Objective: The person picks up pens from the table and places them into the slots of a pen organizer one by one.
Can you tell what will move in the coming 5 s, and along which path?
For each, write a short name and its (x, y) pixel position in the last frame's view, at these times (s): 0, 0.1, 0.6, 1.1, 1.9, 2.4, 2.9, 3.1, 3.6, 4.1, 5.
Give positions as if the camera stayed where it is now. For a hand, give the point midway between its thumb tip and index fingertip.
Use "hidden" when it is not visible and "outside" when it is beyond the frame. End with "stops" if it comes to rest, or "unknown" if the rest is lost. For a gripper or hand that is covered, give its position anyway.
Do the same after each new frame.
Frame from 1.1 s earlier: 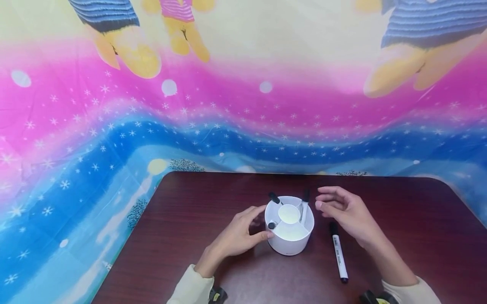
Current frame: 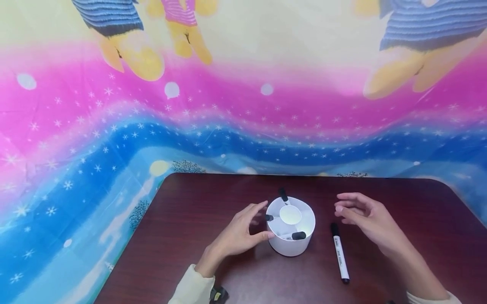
white marker with black cap: (339, 253) (339, 253) (339, 253) (339, 253) (339, 253) (339, 253) (341, 253) (341, 253) (343, 246) (342, 237) (334, 222)
right hand: (341, 203) (344, 205) (349, 214) (350, 219) (349, 231) (347, 235) (340, 237) (339, 240) (342, 233) (344, 225) (338, 210)

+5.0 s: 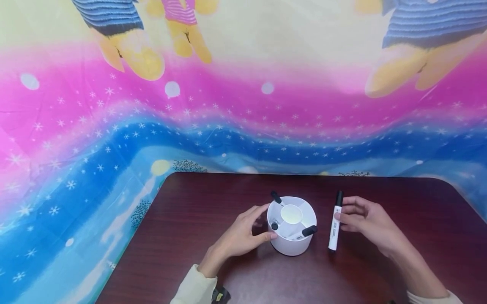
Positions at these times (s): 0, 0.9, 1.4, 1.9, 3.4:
white marker with black cap: (336, 222) (330, 206) (330, 198) (324, 201) (306, 212)
right hand: (340, 209) (339, 195) (340, 190) (333, 194) (327, 196)

